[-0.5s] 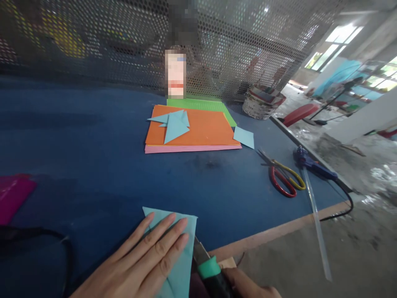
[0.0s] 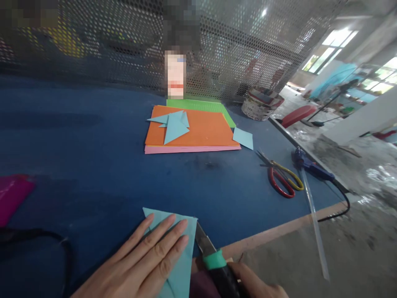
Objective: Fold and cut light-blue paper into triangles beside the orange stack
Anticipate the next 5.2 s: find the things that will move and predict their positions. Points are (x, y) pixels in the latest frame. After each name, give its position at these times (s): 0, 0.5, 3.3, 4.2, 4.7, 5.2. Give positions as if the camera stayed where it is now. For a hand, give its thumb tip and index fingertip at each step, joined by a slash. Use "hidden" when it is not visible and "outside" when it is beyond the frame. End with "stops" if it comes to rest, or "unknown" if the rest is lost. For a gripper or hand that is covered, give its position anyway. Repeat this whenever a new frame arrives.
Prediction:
black and green utility knife: hidden (269, 212) (278, 173) (278, 173) (268, 169) (273, 177)
folded light-blue paper sheet: (176, 248) (176, 237) hidden hidden hidden hidden
pile of light-blue paper triangles: (174, 125) (174, 125) (174, 125) (177, 125) (116, 139) (113, 134)
small light-blue paper pieces: (243, 138) (243, 138) (246, 139) (267, 139) (284, 140) (284, 140)
left hand: (170, 292)/(187, 241) (166, 260)/(188, 222) (165, 163)/(167, 144) (179, 120)/(176, 119) (140, 116)/(135, 109) (199, 146)/(200, 135)

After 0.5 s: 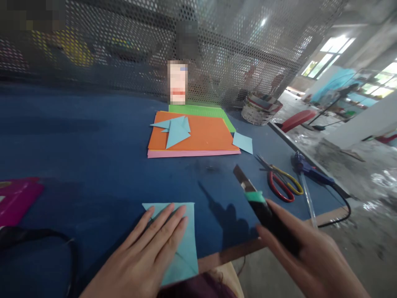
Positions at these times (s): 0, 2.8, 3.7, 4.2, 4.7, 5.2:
black and green utility knife: (267, 215) (275, 177) (275, 177) (266, 174) (272, 182) (267, 184)
pile of light-blue paper triangles: (176, 130) (176, 130) (179, 130) (121, 144) (119, 139) (119, 139)
small light-blue paper pieces: (243, 142) (246, 144) (266, 145) (282, 145) stops
left hand: (167, 263)/(189, 225) (168, 168)/(170, 149) (182, 126)/(178, 125) (144, 122)/(140, 115) (200, 151)/(201, 140) (196, 148)/(196, 140)
right hand: (260, 230)/(255, 203) (247, 141)/(246, 137) unknown

